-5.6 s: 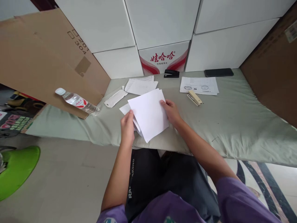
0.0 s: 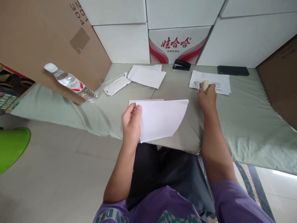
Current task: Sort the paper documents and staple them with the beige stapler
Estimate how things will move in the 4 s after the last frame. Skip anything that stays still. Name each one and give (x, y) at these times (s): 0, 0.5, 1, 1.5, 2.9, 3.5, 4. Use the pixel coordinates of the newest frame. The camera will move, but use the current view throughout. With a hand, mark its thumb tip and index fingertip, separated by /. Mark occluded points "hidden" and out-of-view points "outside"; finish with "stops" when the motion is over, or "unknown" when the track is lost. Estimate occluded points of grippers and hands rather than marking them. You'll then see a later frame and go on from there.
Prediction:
beige stapler: (205, 86) (204, 88) (186, 96) (177, 100) (178, 101) (186, 98) (180, 99)
bunch of white paper sheets: (160, 119) (162, 120) (160, 122) (156, 125) (162, 125) (163, 123) (159, 129)
left hand: (142, 104)/(138, 116) (146, 105)/(145, 112) (154, 105)/(152, 116) (154, 106)/(155, 116) (159, 112)/(164, 110) (156, 110)/(151, 122) (155, 110)/(151, 123)
right hand: (200, 90)/(203, 87) (201, 83)/(203, 86) (173, 96)/(183, 85) (167, 100)/(173, 91) (175, 98)/(172, 98) (180, 96)/(184, 89) (173, 100)/(177, 93)

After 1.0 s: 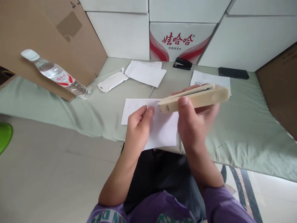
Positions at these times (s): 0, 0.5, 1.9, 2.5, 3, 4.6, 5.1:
beige stapler: (194, 98) (181, 101) (182, 103) (192, 100) (186, 101) (177, 106) (197, 96)
bunch of white paper sheets: (161, 127) (157, 129) (163, 129) (164, 127) (160, 134) hidden (166, 135)
left hand: (155, 106)/(152, 119) (155, 107)/(155, 118) (160, 114)/(165, 112) (156, 111)/(151, 125) (156, 112)/(150, 127) unknown
right hand: (181, 98)/(193, 85) (171, 101)/(177, 92) (180, 100)/(176, 99) (186, 98)/(189, 89) (179, 102)/(182, 94) (176, 100)/(174, 102) (192, 97)/(195, 96)

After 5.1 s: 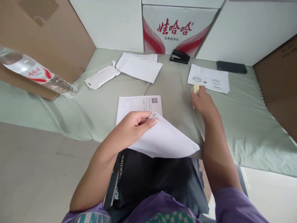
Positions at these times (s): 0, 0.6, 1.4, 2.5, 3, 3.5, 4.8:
beige stapler: (196, 92) (200, 103) (204, 90) (219, 98) (219, 98) (219, 98) (208, 92)
bunch of white paper sheets: (163, 139) (153, 134) (150, 133) (150, 132) (155, 130) (166, 107) (163, 118)
left hand: (159, 120)/(146, 130) (153, 110)/(147, 115) (147, 107)/(142, 112) (145, 100)/(141, 108) (148, 98)/(147, 102) unknown
right hand: (191, 93)/(193, 92) (172, 100)/(169, 100) (206, 92)/(204, 93) (156, 114)/(152, 102) (163, 106)/(157, 107) (195, 84)/(189, 86) (206, 97)/(208, 96)

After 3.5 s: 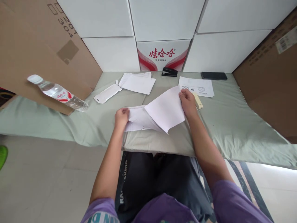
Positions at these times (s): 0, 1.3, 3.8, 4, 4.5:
beige stapler: (198, 102) (194, 97) (183, 111) (181, 111) (187, 111)
bunch of white paper sheets: (160, 113) (153, 118) (162, 140) (161, 140) (163, 144)
right hand: (179, 92)/(177, 95) (193, 102)/(195, 101) (184, 108)/(172, 112) (186, 109)/(172, 114) (181, 111)/(177, 112)

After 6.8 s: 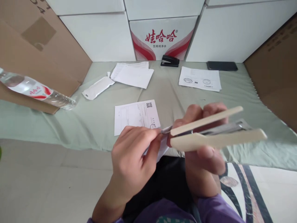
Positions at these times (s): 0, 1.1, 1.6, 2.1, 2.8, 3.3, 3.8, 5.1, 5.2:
beige stapler: (216, 132) (214, 129) (200, 125) (190, 122) (185, 127) (216, 124) (207, 123) (200, 121) (198, 121)
bunch of white paper sheets: (162, 147) (163, 133) (112, 163) (111, 151) (132, 132) (163, 144) (149, 147) (146, 147) (147, 146)
left hand: (155, 136)/(163, 137) (161, 144)/(166, 143) (157, 141)/(166, 145) (157, 140)/(164, 144) (164, 144)/(170, 152) (159, 135)/(161, 140) (161, 135)/(165, 142) (158, 133)/(164, 137) (159, 134)/(165, 137)
right hand: (196, 144)/(206, 118) (207, 144)/(199, 115) unknown

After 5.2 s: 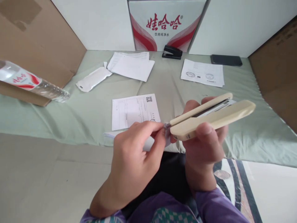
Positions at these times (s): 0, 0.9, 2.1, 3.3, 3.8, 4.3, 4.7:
beige stapler: (208, 116) (187, 110) (205, 91) (206, 97) stops
bunch of white paper sheets: (148, 143) (168, 145) (155, 136) (152, 90) (155, 91) (157, 92) (156, 99)
left hand: (163, 130)/(169, 134) (163, 124)/(168, 134) (146, 112)/(145, 117) (131, 68)/(130, 76) (136, 72)/(137, 77) (143, 77)/(140, 78) (137, 73)/(142, 76)

